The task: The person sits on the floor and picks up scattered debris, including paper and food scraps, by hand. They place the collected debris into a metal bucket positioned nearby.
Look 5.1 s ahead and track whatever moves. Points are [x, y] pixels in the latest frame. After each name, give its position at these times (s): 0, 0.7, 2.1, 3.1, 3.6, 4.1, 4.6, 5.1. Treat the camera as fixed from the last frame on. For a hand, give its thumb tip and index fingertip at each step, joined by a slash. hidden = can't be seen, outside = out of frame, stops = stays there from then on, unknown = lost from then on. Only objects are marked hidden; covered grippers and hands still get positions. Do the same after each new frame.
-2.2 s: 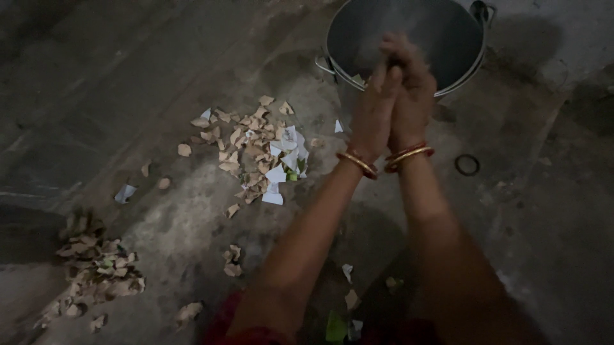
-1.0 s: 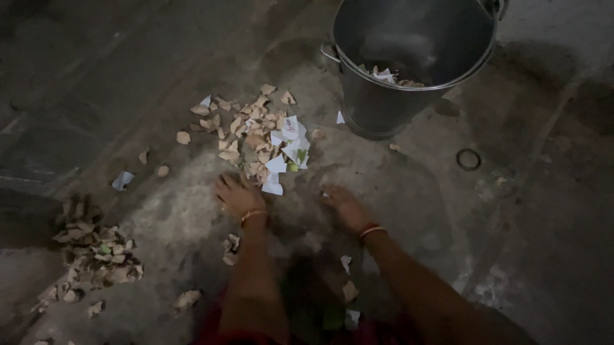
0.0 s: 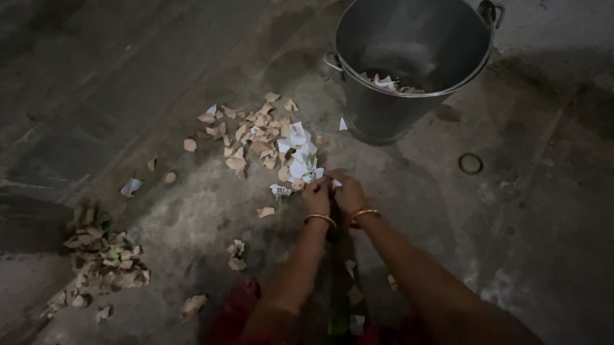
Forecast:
pile of white paper and brown scraps: [296, 158] [296, 158] [296, 158] [304, 146] [310, 154] stops
handful of paper scraps and peels: [334, 184] [391, 85] hidden hidden hidden hidden hidden hidden
handful of paper scraps and peels: hidden hidden hidden [312, 153] [372, 69] hidden hidden hidden
left hand: [326, 180]/[326, 176] [383, 78]/[391, 47] [238, 186]/[214, 182] [308, 153]/[295, 152] [376, 81]/[351, 51] [410, 55]/[388, 23] [269, 120]/[249, 109] [294, 174]/[280, 158]
right hand: [340, 187]/[328, 171] [406, 78]/[397, 37] [396, 179]/[410, 163] [318, 154]/[307, 144] [379, 76]/[386, 43] [404, 71]/[408, 48] [362, 167]/[360, 142] [355, 195]/[362, 176]

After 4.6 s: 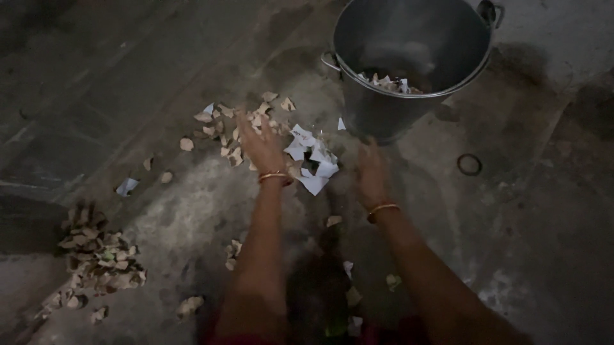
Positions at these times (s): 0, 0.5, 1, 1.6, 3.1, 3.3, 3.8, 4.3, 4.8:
pile of white paper and brown scraps: [311, 159] [309, 158] [333, 152] [331, 146] [325, 149] [325, 149] [325, 149] [330, 151] [335, 147]
handful of paper scraps and peels: hidden hidden [333, 168] [325, 159] [384, 74] [383, 67] hidden hidden hidden
left hand: [266, 120]/[245, 108] [291, 174]/[277, 157] [325, 172]/[319, 162] [322, 156]/[315, 142] [375, 92]/[381, 51] [377, 88]/[373, 49] [285, 145]/[281, 149] [326, 195]/[319, 170] [328, 174]/[323, 146]
right hand: [360, 168]/[358, 142] [352, 196]/[360, 177] [332, 182]/[339, 159] [330, 167]/[327, 140] [386, 87]/[403, 48] [408, 77]/[419, 34] [360, 157]/[356, 143] [343, 196]/[345, 178] [333, 172]/[327, 160]

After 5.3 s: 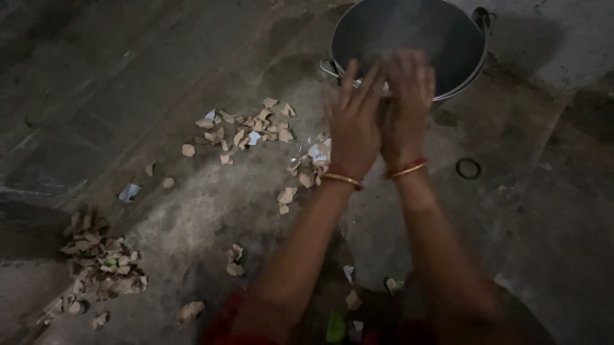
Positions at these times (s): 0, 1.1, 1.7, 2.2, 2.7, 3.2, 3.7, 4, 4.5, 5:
pile of white paper and brown scraps: [314, 160] [328, 158] [334, 149] [304, 156] [304, 156] [304, 156] [326, 154] [327, 154] [327, 155] [333, 143]
handful of brown scraps: hidden [318, 186] [321, 158] [349, 91] [383, 74] hidden hidden hidden hidden hidden
left hand: [373, 106]/[381, 70] [310, 192]/[304, 174] [316, 167]/[312, 143] [335, 112]/[346, 74] [369, 101]/[383, 61] [338, 121]/[351, 88] [308, 166]/[300, 154] [308, 178]/[302, 165] [320, 186]/[314, 184] [334, 159]/[330, 154]
right hand: [385, 89]/[384, 59] [326, 200]/[323, 178] [327, 171]/[321, 140] [357, 101]/[350, 68] [383, 81]/[401, 43] [379, 78]/[397, 52] [352, 143]/[342, 130] [362, 154]/[354, 142] [353, 181]/[351, 179] [342, 174]/[336, 167]

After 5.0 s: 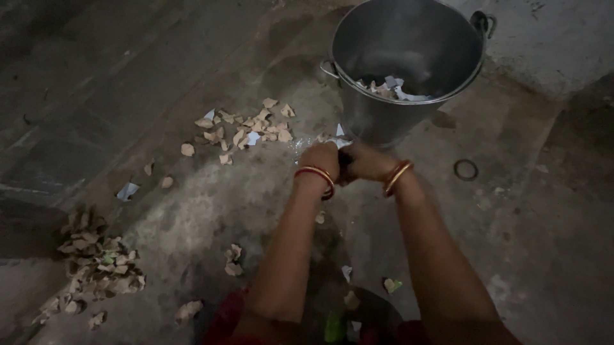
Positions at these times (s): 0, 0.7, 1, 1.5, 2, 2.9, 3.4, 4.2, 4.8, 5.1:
handful of paper scraps and peels: hidden hidden hidden hidden hidden hidden [336, 167] [392, 87] hidden hidden
left hand: [334, 161]/[330, 157] [360, 105]/[379, 68] [383, 85]/[398, 48] [385, 96]/[392, 71] [319, 177]/[308, 158] [327, 205]/[328, 192] [338, 170]/[337, 165] [378, 104]/[376, 81] [291, 178]/[278, 163] [311, 192]/[297, 172]
right hand: [342, 176]/[336, 169] [391, 90]/[384, 78] [401, 84]/[403, 60] [393, 93]/[393, 78] [340, 186]/[333, 170] [355, 198]/[352, 188] [337, 173]/[337, 167] [395, 105]/[390, 92] [368, 167]/[362, 152] [370, 171]/[364, 152]

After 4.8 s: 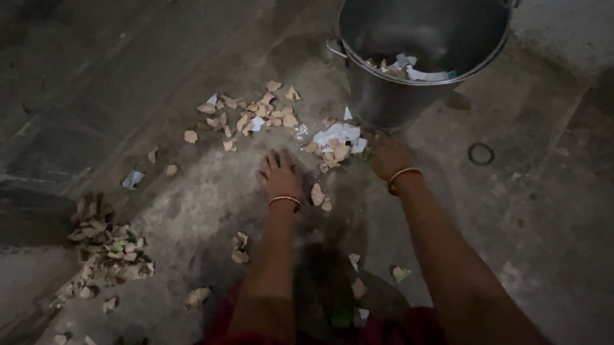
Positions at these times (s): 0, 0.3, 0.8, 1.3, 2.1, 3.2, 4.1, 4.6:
heap of brown scraps and leaves: [108, 250] [108, 250] [108, 250] [108, 250] [108, 250] [111, 247] [102, 238] [102, 238]
left hand: [297, 166]/[284, 149] [317, 180]/[303, 160] [312, 187]/[307, 158] [329, 183]/[327, 168] [405, 71]/[425, 33] [186, 210]/[159, 207] [341, 171]/[342, 147] [306, 150]/[306, 142]
right hand: [377, 153]/[371, 138] [380, 157]/[374, 137] [388, 167]/[391, 152] [332, 186]/[328, 178] [415, 74]/[413, 51] [369, 177]/[378, 150] [360, 174]/[353, 154] [355, 180]/[354, 173]

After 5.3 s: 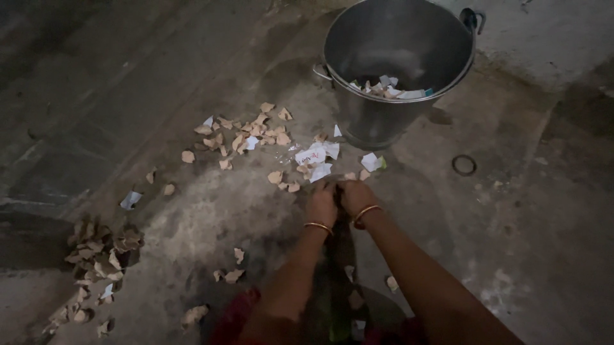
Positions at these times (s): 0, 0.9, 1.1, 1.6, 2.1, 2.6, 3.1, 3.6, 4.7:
handful of tan, white and green scraps: hidden hidden hidden hidden hidden [350, 185] [345, 179] [343, 139] [379, 79]
left hand: [331, 198]/[335, 182] [351, 201]/[352, 185] [352, 191]/[347, 185] [365, 104]/[364, 81] [368, 212]/[361, 201] [346, 193]/[343, 194] [337, 176]/[338, 171] [351, 138]/[345, 134] [378, 96]/[381, 78]
right hand: [344, 194]/[340, 188] [360, 189]/[358, 183] [353, 191]/[348, 184] [401, 73]/[392, 50] [368, 162]/[360, 156] [359, 187]/[359, 182] [348, 180]/[346, 176] [354, 143]/[345, 130] [393, 97]/[383, 73]

